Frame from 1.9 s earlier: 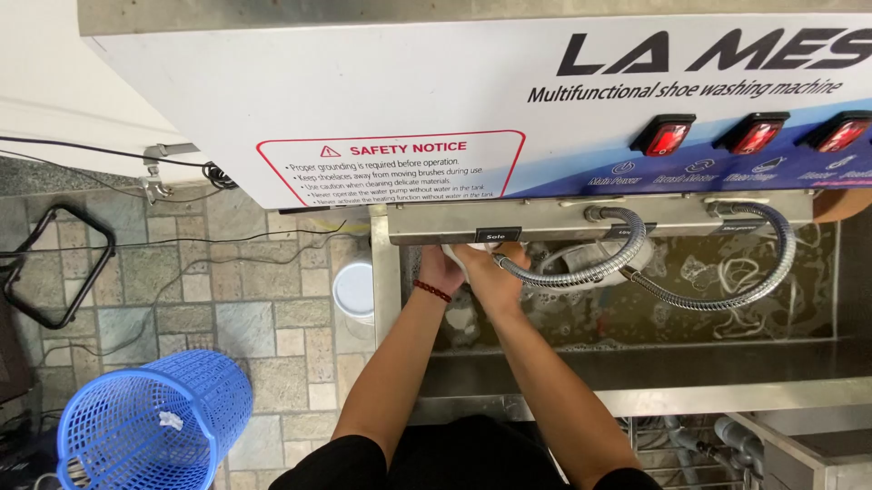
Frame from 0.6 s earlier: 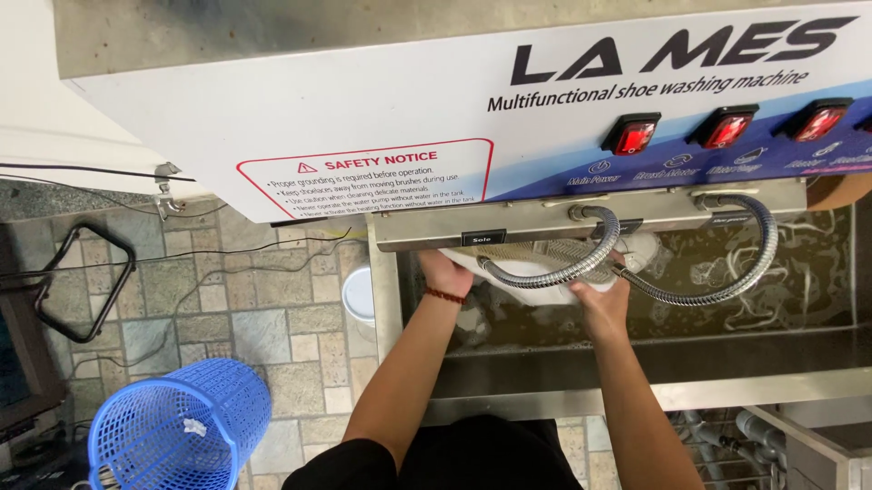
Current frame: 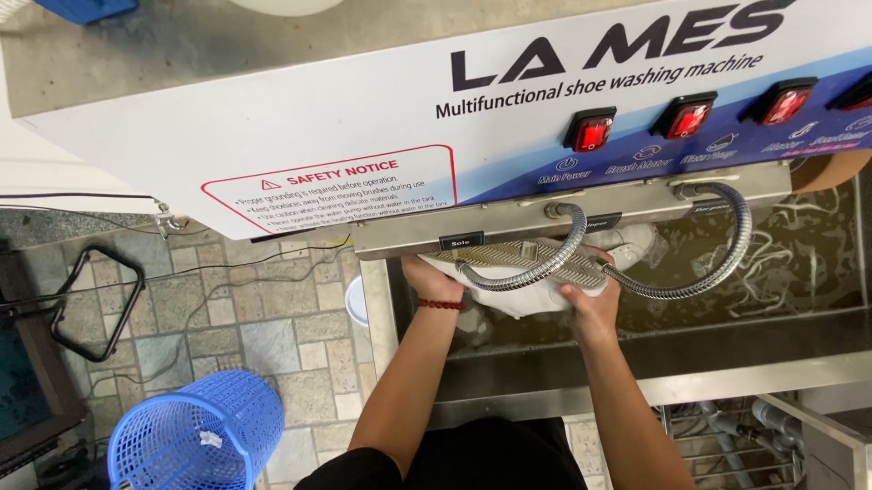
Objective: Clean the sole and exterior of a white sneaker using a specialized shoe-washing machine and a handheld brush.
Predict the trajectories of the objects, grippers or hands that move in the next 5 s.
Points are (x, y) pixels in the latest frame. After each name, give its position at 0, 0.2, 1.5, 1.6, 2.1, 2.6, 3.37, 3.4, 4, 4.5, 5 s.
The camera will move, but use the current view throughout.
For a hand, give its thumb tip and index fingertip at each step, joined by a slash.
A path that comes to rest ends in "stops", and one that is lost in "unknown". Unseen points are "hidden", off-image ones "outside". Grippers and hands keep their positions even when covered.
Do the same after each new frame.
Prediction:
white sneaker: (518, 269) (514, 270) (486, 258) (487, 260) (477, 261) (461, 261) (486, 257) (484, 257) (427, 268) (503, 264) (469, 263)
left hand: (403, 235)/(420, 212) (406, 237)/(422, 224) (378, 227)/(396, 205) (383, 231)/(401, 212) (384, 244)/(389, 219) (363, 236)/(374, 214) (417, 256)/(402, 225) (414, 257)/(401, 226) (385, 283)/(363, 237) (432, 261)/(435, 231) (403, 268)/(413, 239)
right hand: (562, 285)/(581, 247) (556, 286)/(575, 246) (540, 271)/(558, 217) (540, 262)/(554, 222) (538, 254)/(553, 225) (517, 243)/(538, 216) (535, 236)/(539, 217) (530, 236)/(530, 221) (501, 240)/(498, 223) (564, 258)/(580, 230) (529, 241)/(545, 215)

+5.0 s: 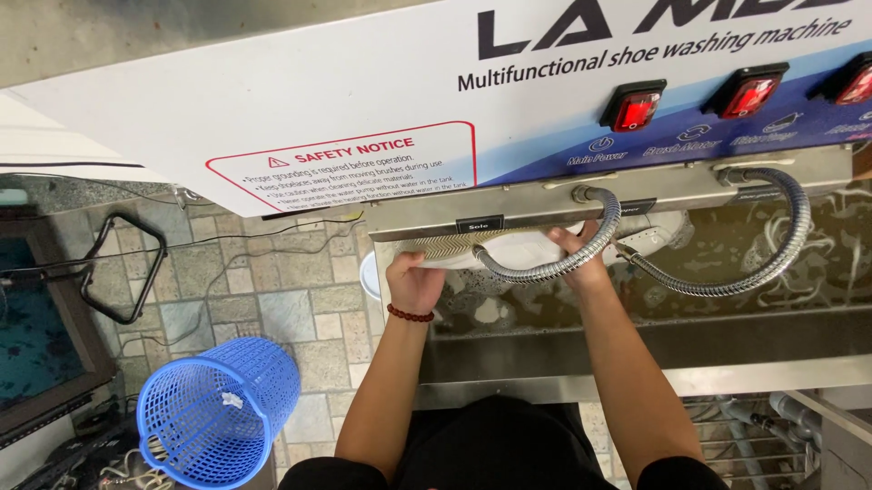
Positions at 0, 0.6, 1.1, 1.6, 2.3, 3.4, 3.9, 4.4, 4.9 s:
white sneaker: (488, 252) (445, 259) (443, 264) (426, 277) (427, 263) (442, 294) (464, 298) (456, 283) (478, 296)
left hand: (420, 255)/(431, 226) (398, 281)/(383, 229) (423, 297)/(380, 257) (419, 325)/(367, 289) (414, 300)/(368, 275) (442, 369)/(389, 335) (485, 378)/(430, 350) (441, 326)/(432, 254) (439, 305)/(439, 260)
right hand: (552, 232)/(569, 203) (515, 230)/(518, 203) (505, 198)/(494, 197) (488, 233)/(481, 213) (496, 193)/(489, 188) (505, 249)/(503, 222) (520, 219)/(503, 212) (510, 189)/(497, 180) (498, 196)/(491, 191)

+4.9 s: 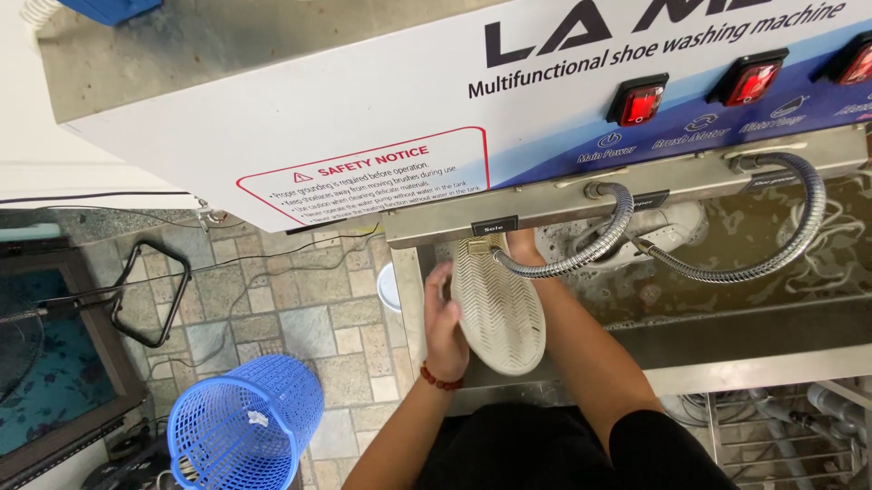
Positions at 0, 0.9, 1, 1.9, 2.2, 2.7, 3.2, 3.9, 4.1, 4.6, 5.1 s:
white sneaker: (493, 297) (534, 290) (534, 284) (561, 280) (570, 266) (562, 255) (570, 269) (554, 257) (544, 253) (528, 256) (531, 259)
left hand: (456, 303)/(454, 261) (440, 217)/(454, 209) (470, 226)/(469, 219) (441, 229)/(453, 217) (462, 255)/(456, 261) (483, 233)/(482, 220) (486, 252)/(486, 224) (474, 241)/(467, 219) (455, 227)/(453, 217) (458, 254)/(440, 222) (455, 258)/(432, 228)
right hand: (508, 200)/(501, 196) (593, 302)/(581, 276) (589, 298)/(579, 267) (608, 336)/(613, 265) (631, 306)/(618, 258) (615, 274)/(603, 231) (627, 313)/(616, 255) (624, 287)/(599, 237) (615, 260)/(572, 233) (602, 249)/(571, 230) (606, 260)/(570, 228)

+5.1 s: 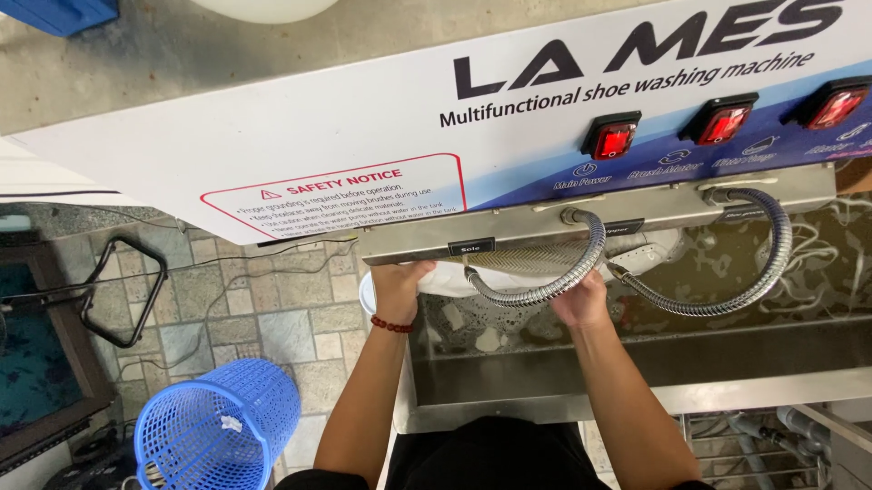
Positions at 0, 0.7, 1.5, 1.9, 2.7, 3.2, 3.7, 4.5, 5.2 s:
white sneaker: (510, 268) (547, 273) (534, 274) (514, 265) (453, 267) (442, 269) (449, 277) (444, 271) (455, 287)
left hand: (435, 265)/(414, 234) (469, 267)/(468, 262) (463, 262)/(451, 219) (454, 257)/(434, 213) (428, 266)/(402, 242) (454, 277)/(407, 261) (455, 299)/(401, 270) (424, 293)/(386, 258) (448, 328)/(391, 287)
right hand: (581, 271)/(549, 238) (608, 305)/(582, 257) (608, 297)/(582, 248) (587, 260)/(555, 221) (548, 211)/(500, 210) (508, 207)/(477, 199) (526, 223)/(481, 205) (550, 228)/(506, 201) (542, 230)/(493, 218)

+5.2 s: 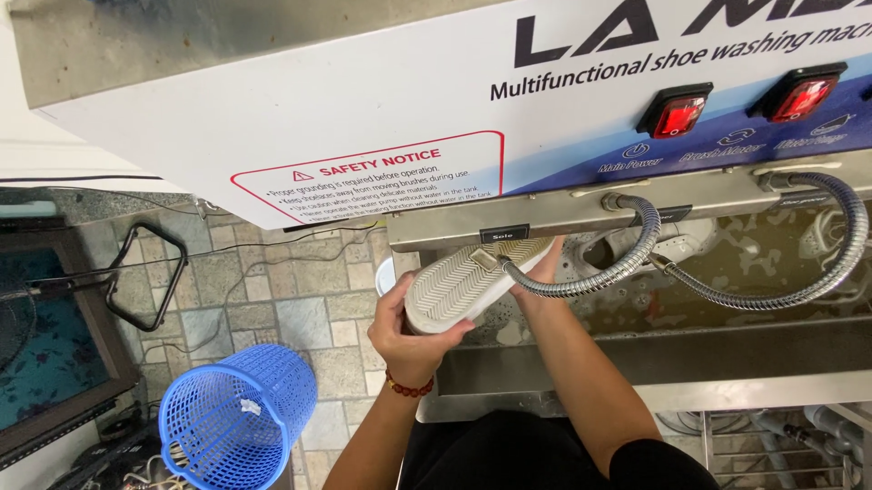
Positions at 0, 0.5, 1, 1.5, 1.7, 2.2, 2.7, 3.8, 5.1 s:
white sneaker: (477, 276) (480, 281) (474, 264) (462, 262) (461, 264) (458, 261) (479, 287) (494, 265) (517, 273)
left hand: (472, 320)/(412, 277) (473, 331)/(412, 287) (487, 295)/(431, 261) (432, 260)/(404, 241) (437, 262)/(407, 248) (439, 272)/(403, 254) (475, 354)/(424, 325) (516, 294)/(477, 274) (486, 325)/(455, 277)
right hand: (568, 216)/(514, 203) (569, 221)/(517, 204) (532, 173)/(492, 182) (589, 200)/(527, 180) (557, 197)/(507, 185) (562, 196)/(519, 172) (565, 225)/(517, 214) (527, 192)/(494, 184) (603, 234)/(556, 214)

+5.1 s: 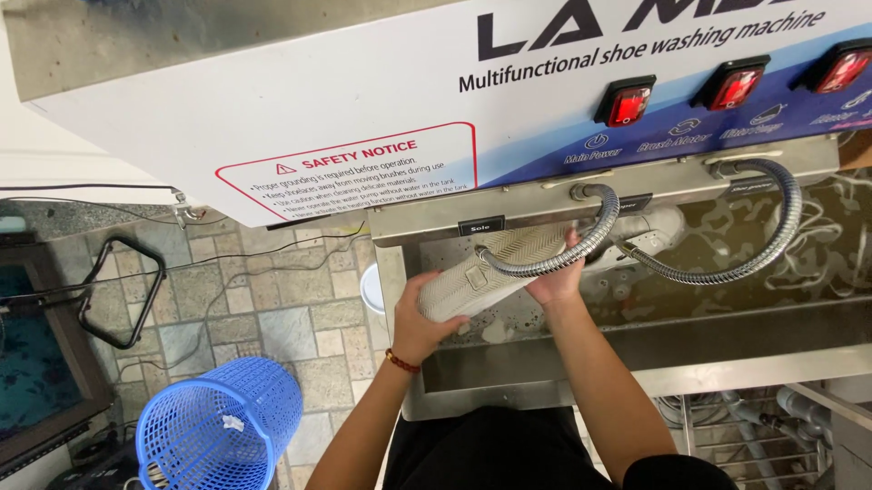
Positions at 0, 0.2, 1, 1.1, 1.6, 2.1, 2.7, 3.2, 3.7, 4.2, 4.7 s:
white sneaker: (496, 268) (519, 270) (491, 289) (492, 284) (500, 262) (511, 247) (511, 242) (514, 250) (513, 251) (524, 248) (501, 273)
left hand: (468, 320)/(436, 274) (479, 324)/(463, 259) (450, 225)/(467, 223) (433, 218)/(452, 215) (398, 207)/(426, 189) (404, 202)/(427, 180) (406, 199)/(427, 179) (396, 210)/(416, 182) (405, 195)/(432, 174) (421, 193)/(446, 175) (403, 208)/(431, 191)
right hand: (575, 227)/(532, 212) (581, 255)/(548, 218) (510, 259)/(491, 262) (510, 274)/(503, 260) (510, 299)/(554, 257) (518, 261)/(539, 239) (517, 253)/(538, 237) (540, 263)/(557, 237) (516, 269)/(549, 243) (503, 268)/(547, 239) (494, 297)/(539, 265)

